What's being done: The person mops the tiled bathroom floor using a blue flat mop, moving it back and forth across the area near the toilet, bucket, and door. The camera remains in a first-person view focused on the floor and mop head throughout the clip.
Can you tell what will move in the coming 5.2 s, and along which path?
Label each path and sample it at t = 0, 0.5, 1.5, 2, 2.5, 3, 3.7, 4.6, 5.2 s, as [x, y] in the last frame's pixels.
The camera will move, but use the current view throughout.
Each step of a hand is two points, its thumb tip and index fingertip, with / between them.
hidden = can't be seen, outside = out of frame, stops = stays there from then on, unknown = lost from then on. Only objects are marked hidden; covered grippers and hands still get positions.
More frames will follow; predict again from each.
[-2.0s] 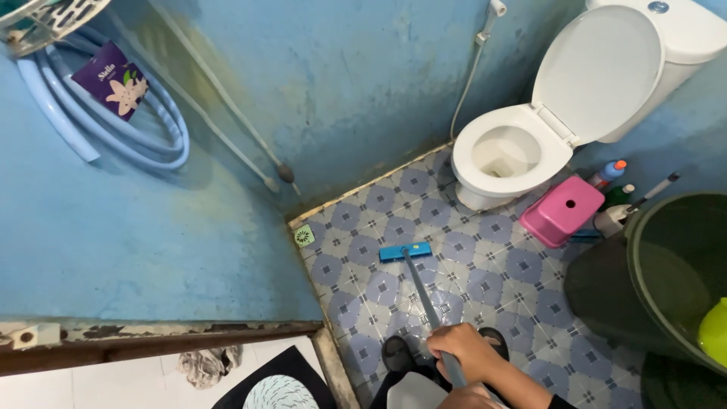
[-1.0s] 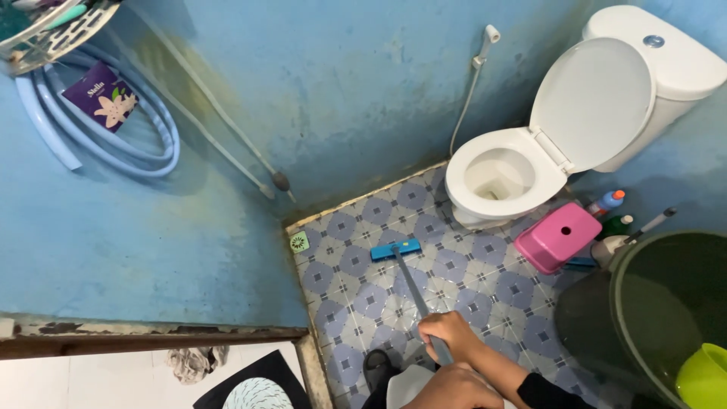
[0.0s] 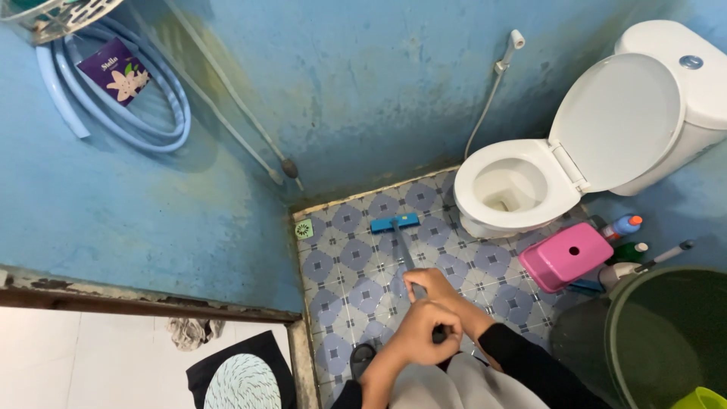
blue flat mop with grey handle: [395, 226] [410, 251] [451, 225] [466, 266] [477, 290] [473, 263] [410, 341] [467, 312] [468, 375]
left hand: [452, 337]/[455, 348] [484, 402]/outside [511, 386]/[512, 393] outside unknown
right hand: [407, 296]/[411, 299] [415, 330]/[427, 339] [455, 317]/[465, 324] [483, 374]/[489, 379] [489, 392]/[494, 398] [446, 351]/[445, 350] [369, 404]/outside [413, 379]/[413, 389] [407, 402]/[401, 408]

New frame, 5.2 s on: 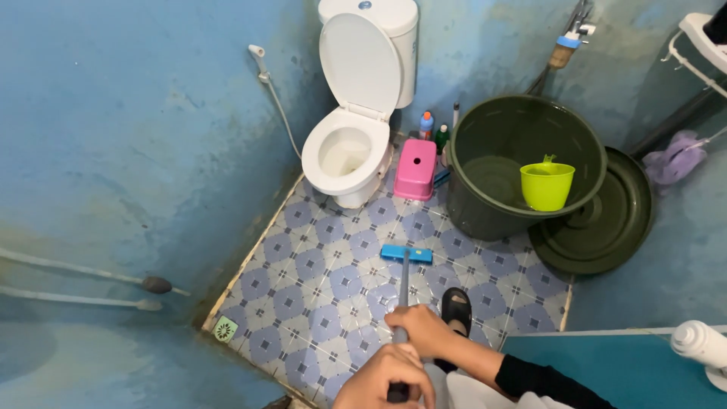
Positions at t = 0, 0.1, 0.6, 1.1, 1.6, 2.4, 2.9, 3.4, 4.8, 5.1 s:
blue flat mop with grey handle: [407, 257] [410, 244] [420, 212] [428, 210] [433, 239] [434, 254] [438, 235] [445, 231] [453, 222] [452, 229]
left hand: [422, 402]/[432, 407] [424, 389]/[436, 393] [441, 356]/[450, 365] [448, 357]/[457, 365] [449, 377]/[450, 380] unknown
right hand: [400, 328]/[399, 335] [400, 318]/[402, 326] [410, 301]/[418, 306] [421, 302]/[425, 303] [415, 318]/[418, 320] [413, 335]/[412, 337] [423, 332]/[422, 331] [411, 334]/[414, 331] [420, 317]/[425, 317] [421, 322]/[427, 321]

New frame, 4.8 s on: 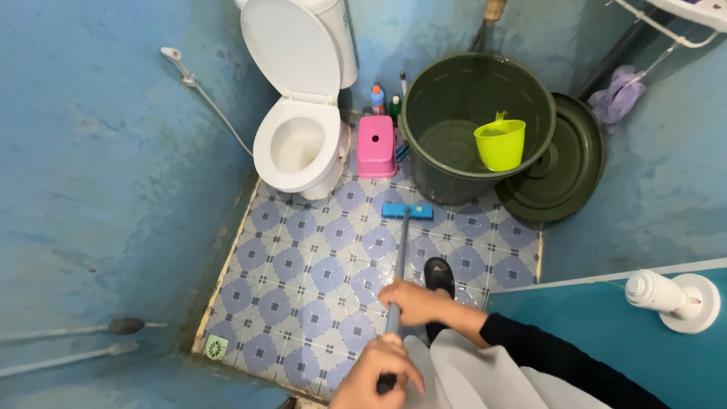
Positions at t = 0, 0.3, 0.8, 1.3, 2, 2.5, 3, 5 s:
blue flat mop with grey handle: [407, 214] [406, 222] [401, 243] [384, 233] [336, 257] [332, 245] [317, 232] [306, 328]
left hand: [402, 384]/[423, 391] [412, 389]/[427, 400] [407, 402]/outside [411, 350]/[426, 355] [416, 321]/[417, 303] [391, 282]/[381, 290] [383, 279]/[371, 286] [390, 342]/[380, 360]
right hand: [394, 311]/[398, 312] [395, 317]/[400, 316] [381, 334]/[399, 326] [387, 302]/[396, 295] [379, 316]/[387, 312] [372, 358]/[393, 354] [373, 348]/[400, 342] unknown

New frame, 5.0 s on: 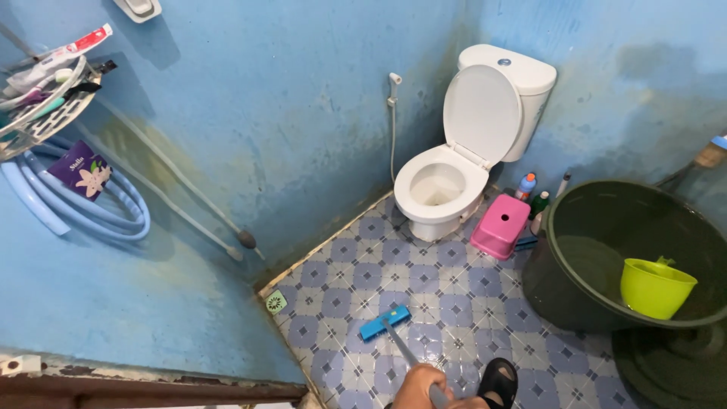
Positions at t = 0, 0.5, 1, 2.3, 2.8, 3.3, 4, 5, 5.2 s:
blue flat mop with grey handle: [386, 324] [364, 298] [376, 313] [378, 326] [356, 293] [356, 342] [339, 323] [350, 349] [350, 350]
left hand: [450, 387]/[434, 395] [420, 367]/[410, 373] [439, 376]/[429, 384] [438, 400]/[423, 408] [409, 375]/[400, 380] outside [406, 392]/[394, 399] outside outside

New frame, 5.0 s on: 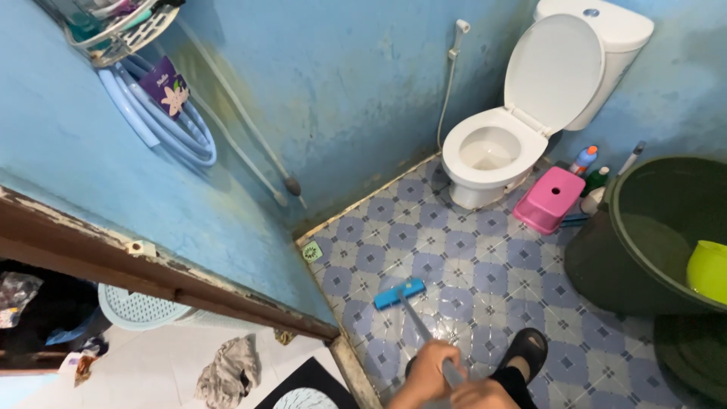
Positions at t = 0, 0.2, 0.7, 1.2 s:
blue flat mop with grey handle: [401, 295] [404, 296] [394, 270] [412, 292]
left hand: [468, 367]/[451, 374] [465, 366]/[450, 371] [443, 344]/[432, 354] [460, 360]/[445, 367]
right hand: outside outside [414, 395]/[436, 406] [414, 397]/[429, 403]

